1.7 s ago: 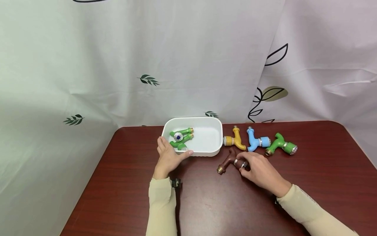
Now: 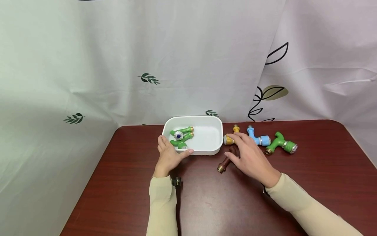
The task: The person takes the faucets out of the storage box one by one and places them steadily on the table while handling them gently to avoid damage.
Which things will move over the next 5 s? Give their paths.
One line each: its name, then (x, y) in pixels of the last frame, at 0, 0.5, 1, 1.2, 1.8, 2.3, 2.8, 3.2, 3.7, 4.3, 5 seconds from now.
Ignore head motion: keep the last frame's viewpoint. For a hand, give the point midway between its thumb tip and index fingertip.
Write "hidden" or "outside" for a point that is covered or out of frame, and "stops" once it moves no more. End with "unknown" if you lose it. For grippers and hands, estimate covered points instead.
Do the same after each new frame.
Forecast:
right hand: (225, 146) (214, 140) (201, 136) (197, 135) (185, 135) (176, 136) (172, 137) (174, 140) (177, 140) (181, 142) (181, 135)

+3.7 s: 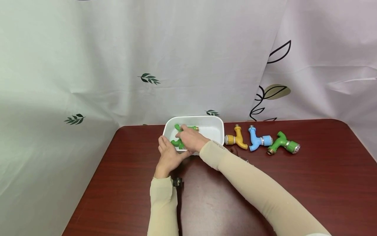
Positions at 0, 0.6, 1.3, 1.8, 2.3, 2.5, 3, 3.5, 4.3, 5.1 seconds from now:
green faucet: (179, 128) (179, 131) (183, 134) (184, 135) (186, 133) (187, 132) (191, 128) (194, 132) (205, 136) (220, 140)
right hand: (178, 140) (181, 142) (182, 135) (185, 133) (185, 132) (186, 131) (190, 129) (195, 133) (207, 139) (224, 144)

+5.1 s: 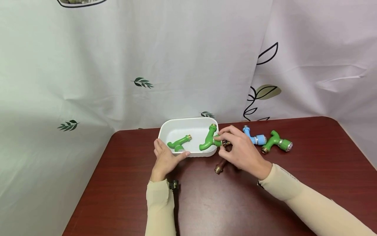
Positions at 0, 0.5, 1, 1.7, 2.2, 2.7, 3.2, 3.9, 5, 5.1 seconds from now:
green faucet: (210, 140) (220, 144) (228, 150) (241, 160) (249, 165) (251, 169) (251, 169) (248, 170) (247, 171) (243, 174)
right hand: (218, 145) (229, 150) (239, 156) (252, 167) (261, 173) (263, 176) (263, 177) (261, 178) (259, 180) (258, 179)

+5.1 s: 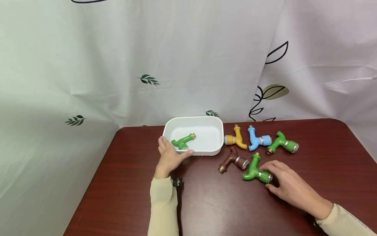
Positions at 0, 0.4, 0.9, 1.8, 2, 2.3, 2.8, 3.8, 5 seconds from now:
right hand: (262, 180) (259, 173) (252, 166) (213, 143) (204, 141) (194, 141) (184, 139) (177, 146) (189, 147)

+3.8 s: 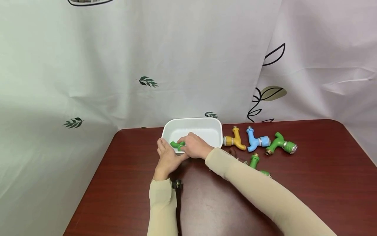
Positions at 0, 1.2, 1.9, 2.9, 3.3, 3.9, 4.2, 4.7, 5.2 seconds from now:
green faucet: (180, 145) (188, 142) (192, 139) (195, 134) (198, 134) (209, 133) (215, 134) (224, 137) (236, 140)
right hand: (176, 148) (188, 149) (194, 143) (198, 141) (203, 141) (214, 141) (220, 141) (232, 144) (244, 149)

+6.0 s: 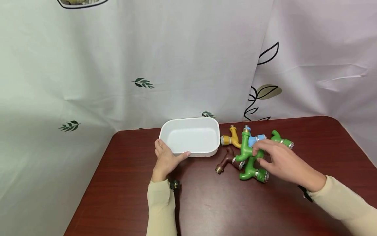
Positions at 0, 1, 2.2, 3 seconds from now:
green faucet: (246, 150) (270, 166) (278, 176) hidden
right hand: (257, 159) (283, 176) (291, 183) unknown

